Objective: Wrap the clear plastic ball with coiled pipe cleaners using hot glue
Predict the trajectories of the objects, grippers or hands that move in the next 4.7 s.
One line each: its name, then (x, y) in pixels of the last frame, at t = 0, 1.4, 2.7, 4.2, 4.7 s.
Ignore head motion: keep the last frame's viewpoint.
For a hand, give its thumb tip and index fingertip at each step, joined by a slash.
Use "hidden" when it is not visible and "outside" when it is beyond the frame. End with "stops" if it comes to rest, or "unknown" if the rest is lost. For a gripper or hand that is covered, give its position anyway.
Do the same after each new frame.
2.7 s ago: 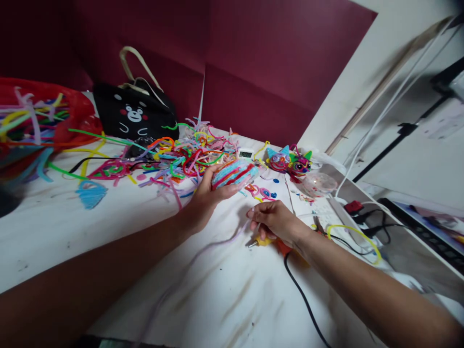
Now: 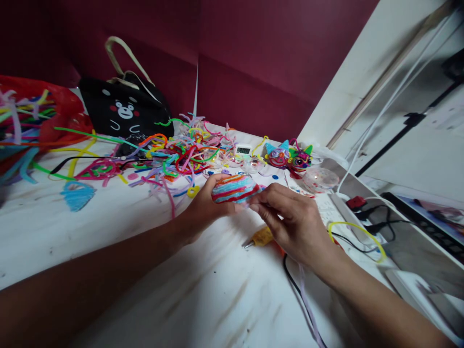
plastic ball wrapped in red and blue pipe cleaners: (235, 189) (241, 194) (245, 197) (245, 209) (247, 221)
long lilac pipe cleaner: (302, 282) (353, 292) (331, 289) (323, 286) (340, 293)
left hand: (246, 206)/(233, 179) (242, 211)/(241, 179) (237, 210)/(245, 184) unknown
right hand: (256, 206)/(250, 211) (263, 208)/(271, 205) (265, 205)/(259, 184) (263, 210)/(261, 194) (267, 218)/(266, 198)

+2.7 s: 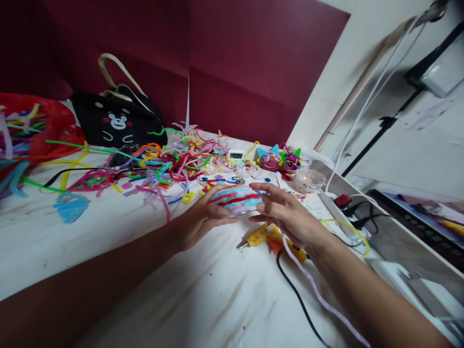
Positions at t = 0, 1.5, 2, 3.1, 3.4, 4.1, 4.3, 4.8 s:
plastic ball wrapped in red and blue pipe cleaners: (236, 200) (237, 212) (239, 223) (234, 236) (235, 237) (236, 241) (236, 241) (228, 213)
long lilac pipe cleaner: (308, 276) (306, 274) (316, 278) (316, 277) (316, 276) (314, 274) (316, 271) (292, 214)
right hand: (254, 207)/(249, 188) (253, 212)/(252, 197) (256, 219)/(255, 201) (252, 216)/(252, 203) (254, 216)/(254, 204) (254, 214)/(254, 206) (257, 210)/(256, 206) (308, 250)/(301, 245)

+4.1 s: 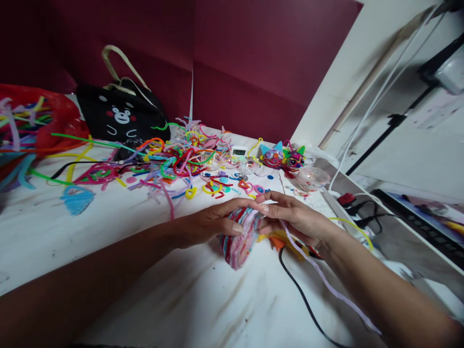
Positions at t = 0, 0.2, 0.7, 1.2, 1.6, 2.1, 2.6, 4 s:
plastic ball wrapped in red and blue pipe cleaners: (240, 236) (240, 236) (231, 209) (230, 211) (229, 208) (227, 202) (223, 198) (229, 203)
yellow hot glue gun: (275, 238) (275, 238) (275, 238) (272, 231) (284, 226) (291, 226) (297, 219) (296, 222)
long lilac pipe cleaner: (318, 270) (320, 267) (296, 211) (289, 212) (282, 198) hidden hidden (273, 171)
left hand: (243, 233)/(263, 214) (243, 233)/(260, 212) (232, 204)/(239, 187) (236, 208)/(245, 189) (236, 205)/(245, 186) (233, 197)/(238, 179) (230, 191)/(234, 174) (234, 194)/(239, 177)
right hand: (258, 209)/(257, 202) (261, 206)/(259, 202) (312, 246)/(304, 241) (291, 239)/(288, 240) (307, 242)/(294, 231) (310, 241)/(298, 238) (310, 242)/(304, 236) (292, 241)/(299, 229)

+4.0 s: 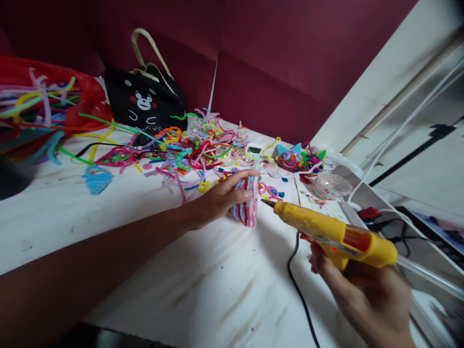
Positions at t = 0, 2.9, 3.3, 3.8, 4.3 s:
yellow hot glue gun: (330, 235) (314, 240) (313, 244) stops
left hand: (254, 193)/(258, 175) (257, 199)/(262, 182) stops
right hand: (313, 253)/(323, 241) (309, 260)/(316, 239) (304, 257)/(302, 244) (306, 257)/(305, 245) (311, 262)/(308, 247)

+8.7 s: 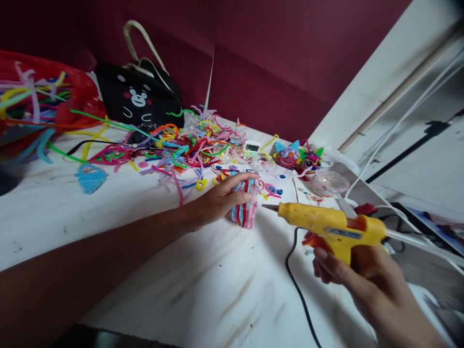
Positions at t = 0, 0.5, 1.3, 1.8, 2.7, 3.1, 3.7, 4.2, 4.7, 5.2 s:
yellow hot glue gun: (331, 229) (283, 249) stops
long lilac pipe cleaner: (299, 176) (295, 226) (269, 194) (267, 196) (309, 182) (309, 183) (308, 182) (312, 183) stops
left hand: (251, 195)/(258, 179) (253, 199)/(262, 180) (256, 208)/(265, 186) (256, 208)/(264, 187) (254, 206)/(264, 187) (254, 207)/(263, 187) (255, 207)/(263, 187) (258, 204)/(263, 190) (253, 205)/(258, 193) (254, 205)/(258, 193)
right hand: (315, 253)/(316, 243) (299, 242)/(294, 233) (263, 199)/(264, 208) (259, 202)/(263, 210) (259, 206)/(258, 208) (253, 214)/(261, 211) (256, 219)/(262, 209) (257, 224)/(259, 213) (255, 224)/(256, 216) (253, 222)/(255, 216)

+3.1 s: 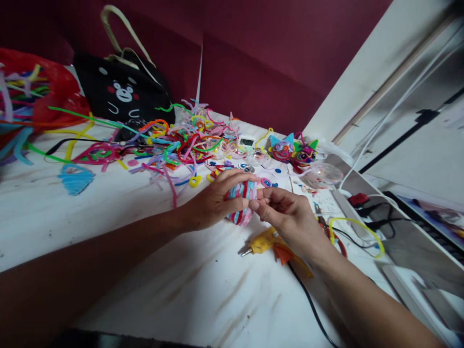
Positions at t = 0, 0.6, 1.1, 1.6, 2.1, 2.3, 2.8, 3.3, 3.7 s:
plastic ball wrapped in red and blue pipe cleaners: (241, 202) (242, 202) (242, 204) (241, 205) (240, 205) (240, 206) (239, 206) (243, 199) (243, 188)
long lilac pipe cleaner: (301, 175) (300, 173) (304, 175) (305, 172) (304, 171) (305, 170) (306, 177) (311, 173) (325, 169)
left hand: (248, 201)/(257, 181) (249, 202)/(257, 181) (252, 198)/(257, 184) (247, 200)/(252, 188) (247, 200)/(251, 187) (247, 202)/(251, 191) (247, 201)/(253, 190) (247, 209)/(258, 195) (250, 209)/(249, 162)
right hand: (245, 208)/(254, 205) (249, 213)/(255, 203) (250, 219)/(252, 207) (248, 218)/(249, 210) (247, 217)/(248, 211) (246, 217)/(248, 215) (254, 211)/(255, 213) (251, 203)/(258, 213) (251, 203)/(255, 209)

